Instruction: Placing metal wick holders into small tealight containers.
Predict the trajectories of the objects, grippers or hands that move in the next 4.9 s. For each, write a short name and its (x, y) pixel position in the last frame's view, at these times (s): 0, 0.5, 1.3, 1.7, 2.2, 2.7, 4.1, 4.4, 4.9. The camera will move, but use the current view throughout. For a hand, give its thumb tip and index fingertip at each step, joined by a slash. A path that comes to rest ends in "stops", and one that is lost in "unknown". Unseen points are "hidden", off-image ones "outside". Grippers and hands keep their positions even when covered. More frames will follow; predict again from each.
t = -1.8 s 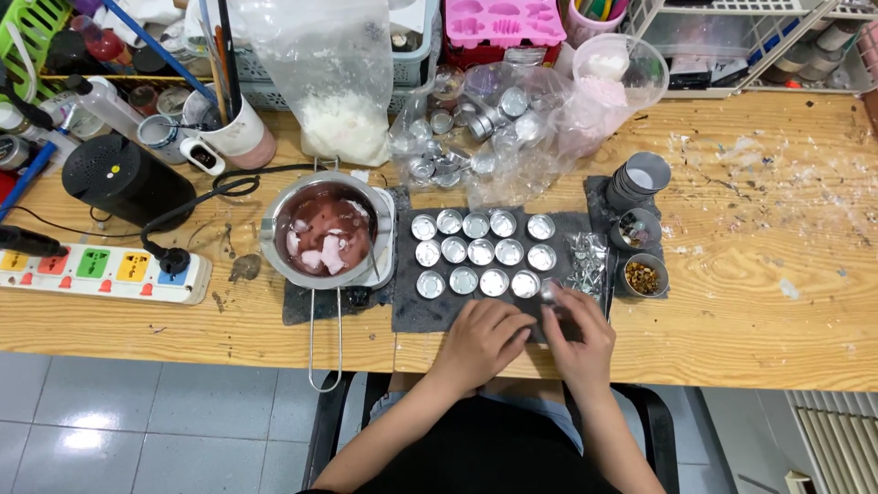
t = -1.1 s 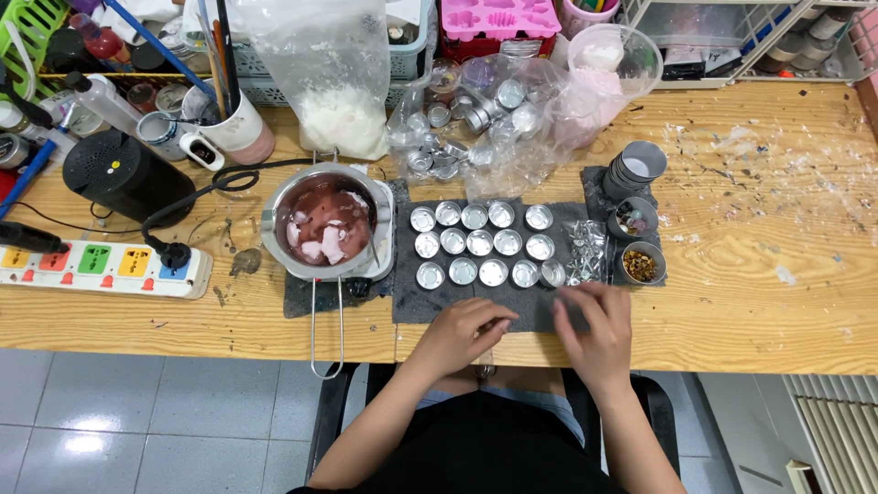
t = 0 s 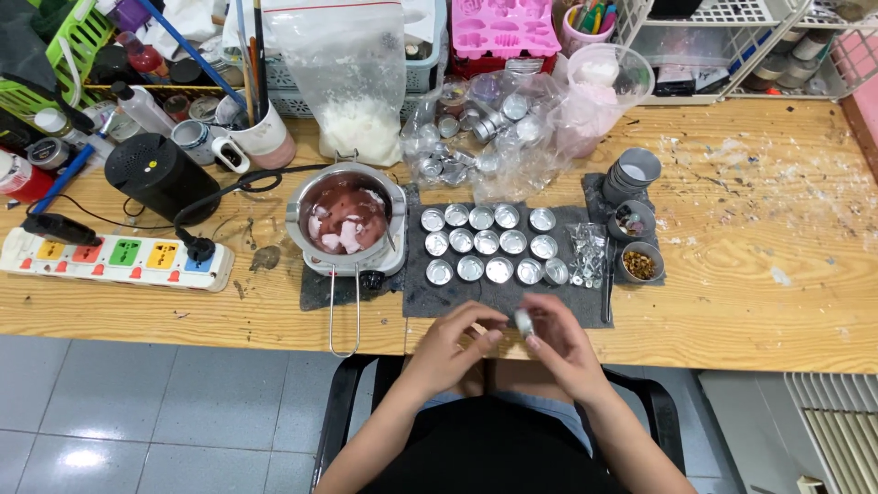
small aluminum tealight cup: (523, 322) (471, 296) stops
small aluminum tealight cup: hidden hidden hidden hidden hidden (492, 144) (572, 254) stops
small aluminum tealight cup: hidden hidden hidden hidden hidden (504, 129) (570, 223) stops
left hand: (500, 335)/(504, 323) (474, 315)/(468, 310) (515, 234)/(504, 207) (509, 200)/(486, 161) (498, 205)/(484, 177) (502, 184)/(474, 143) (567, 215)/(565, 208) (565, 217)/(562, 208) (560, 218)/(557, 210)
right hand: (524, 344)/(518, 308) (475, 319)/(480, 301) (562, 290)/(558, 281) (538, 220)/(533, 207) (487, 129)/(487, 117) (506, 133)/(504, 121) (573, 247)/(584, 239) (584, 241)/(586, 223) (581, 237)/(576, 230)

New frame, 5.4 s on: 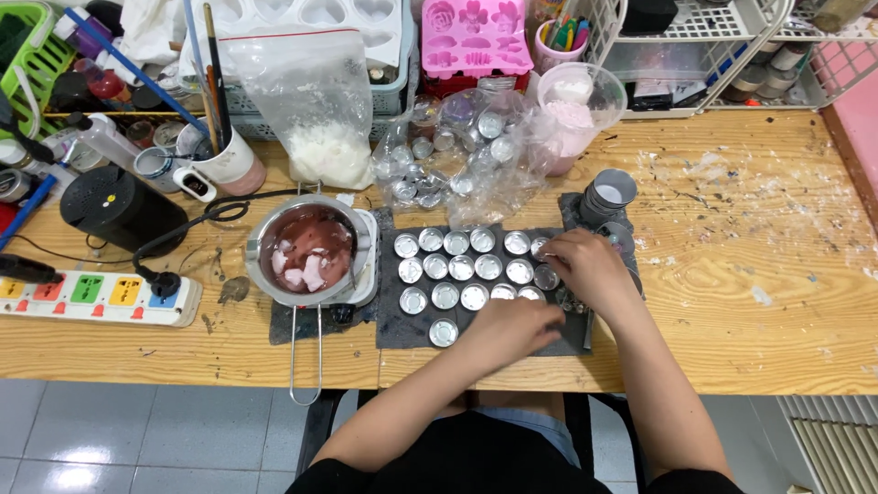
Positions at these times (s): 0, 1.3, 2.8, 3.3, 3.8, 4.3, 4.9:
left hand: (554, 333)/(554, 320) (517, 302)/(517, 248) (435, 336)/(418, 301) (434, 345)/(412, 303) (438, 336)/(417, 296) (447, 326)/(429, 290) (464, 326)/(460, 294)
right hand: (549, 262)/(546, 251) (528, 292)/(541, 273) (445, 269)/(422, 238) (437, 272)/(412, 242) (462, 270)/(436, 245) (494, 277)/(465, 258) (550, 299)/(549, 268)

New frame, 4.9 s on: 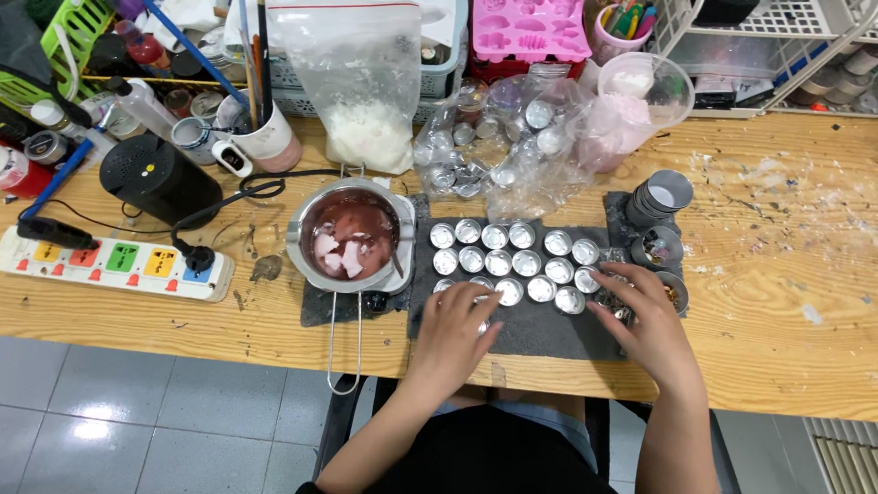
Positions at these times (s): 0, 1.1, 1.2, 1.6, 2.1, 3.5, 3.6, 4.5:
left hand: (499, 326)/(496, 293) (543, 301)/(539, 277) (540, 291)/(537, 265) (517, 288)/(523, 274) (518, 289)/(524, 276) (550, 305)/(556, 290) (552, 303)/(559, 287) (544, 251)/(546, 251)
right hand: (591, 306)/(594, 274) (556, 268)/(560, 259) (563, 272)/(564, 261) (558, 304)/(559, 287) (556, 295)/(559, 277) (589, 245)/(590, 230) (596, 256)/(595, 239) (585, 266)/(585, 256)

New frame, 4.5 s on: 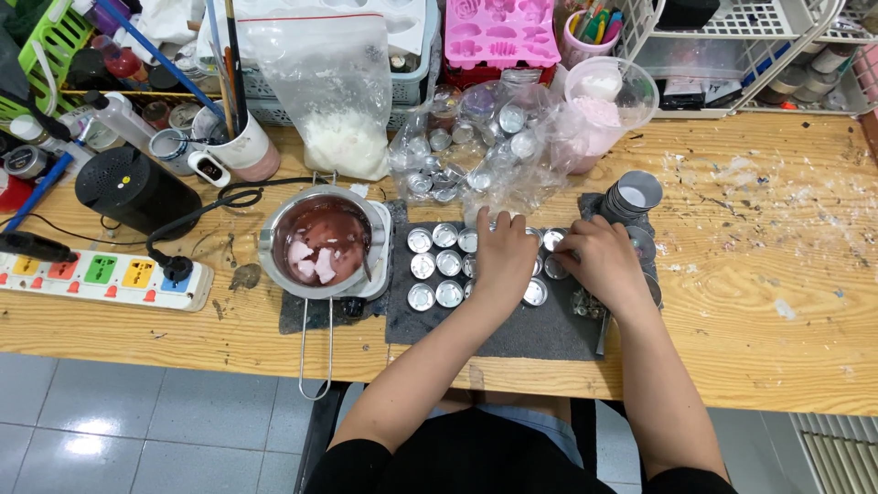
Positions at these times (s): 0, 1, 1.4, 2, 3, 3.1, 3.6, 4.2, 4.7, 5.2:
small aluminum tealight cup: hidden hidden (447, 183) (546, 241) (555, 292) stops
left hand: (522, 250)/(524, 250) (492, 240)/(477, 200) (530, 282)/(507, 231) (499, 334)/(485, 281) (523, 323)/(525, 297) (528, 317)/(532, 296) (531, 314)/(535, 296) (507, 271)/(503, 243) stops
right hand: (562, 264)/(562, 254) (498, 210)/(500, 196) (461, 181)/(448, 157) (560, 237)/(559, 224) (564, 303)/(571, 282) (562, 304)/(571, 282) (570, 313)/(576, 290) (573, 282)/(571, 253) (556, 270)/(538, 238) (536, 274)/(518, 241)

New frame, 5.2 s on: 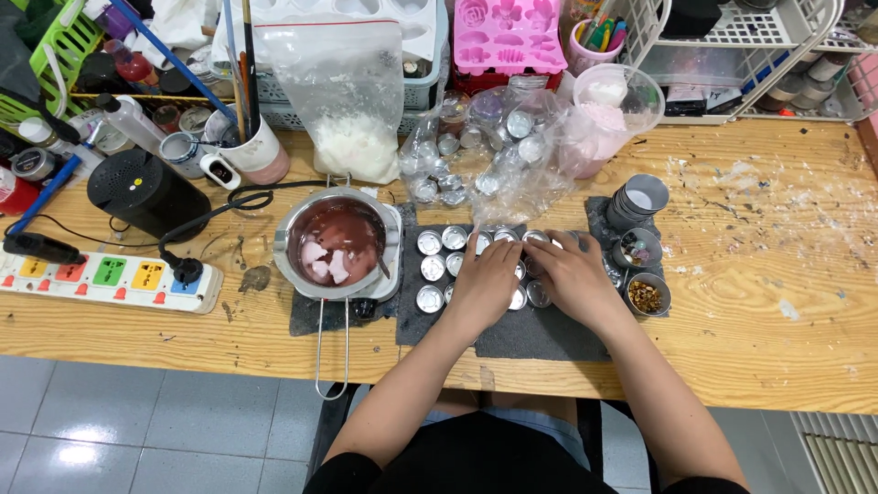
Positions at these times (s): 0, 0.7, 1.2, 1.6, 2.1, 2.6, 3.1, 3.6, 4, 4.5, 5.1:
small aluminum tealight cup: hidden (469, 331) (518, 188) (530, 149) stops
left hand: (514, 279)/(516, 242) (446, 335)/(445, 321) (482, 314)/(480, 292) (525, 279)/(511, 237) (527, 273)/(514, 244) (532, 275)/(519, 244) (542, 275)/(519, 249) (538, 277)/(518, 251) (535, 276)/(525, 246) stops
right hand: (546, 278)/(528, 245) (482, 355)/(481, 343) (521, 208)/(529, 201) (533, 189)/(524, 178) (533, 241)/(531, 234) (532, 237)/(528, 235) (539, 243)/(533, 231) (538, 238)/(539, 224) (566, 257)/(556, 239) (561, 254)/(553, 241) (566, 262)/(561, 240)

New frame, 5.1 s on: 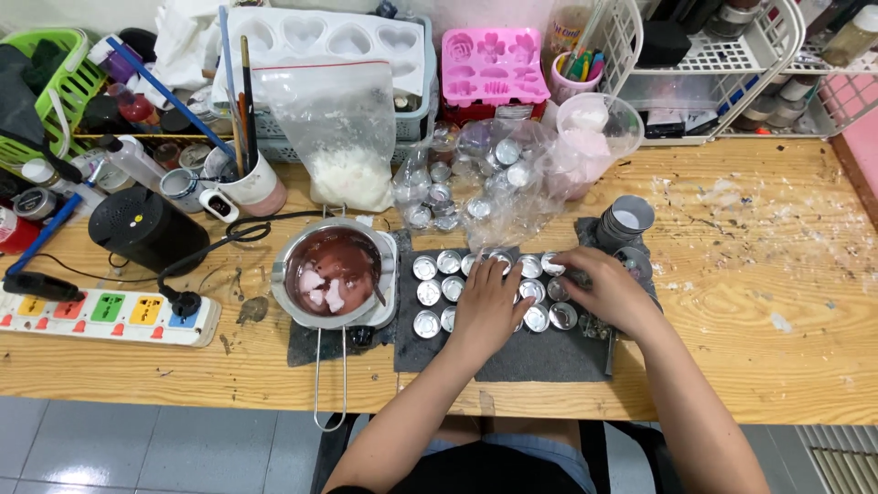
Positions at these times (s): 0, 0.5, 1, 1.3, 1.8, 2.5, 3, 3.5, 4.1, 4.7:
left hand: (532, 301)/(519, 265) (517, 337)/(518, 311) (516, 306)/(508, 265) (512, 299)/(504, 262) (501, 296)/(482, 258) (492, 342)/(457, 293) (455, 365)/(441, 337) (452, 352)/(425, 319) (541, 339)/(537, 325) (454, 216)/(449, 204)
right hand: (559, 282)/(553, 261) (570, 318)/(566, 285) (531, 316)/(532, 272) (515, 311)/(515, 267) (512, 311)/(510, 267) (495, 311)/(490, 266) (471, 307)/(456, 286) (459, 303)/(441, 287) (548, 269)/(548, 249) (472, 205)/(458, 191)

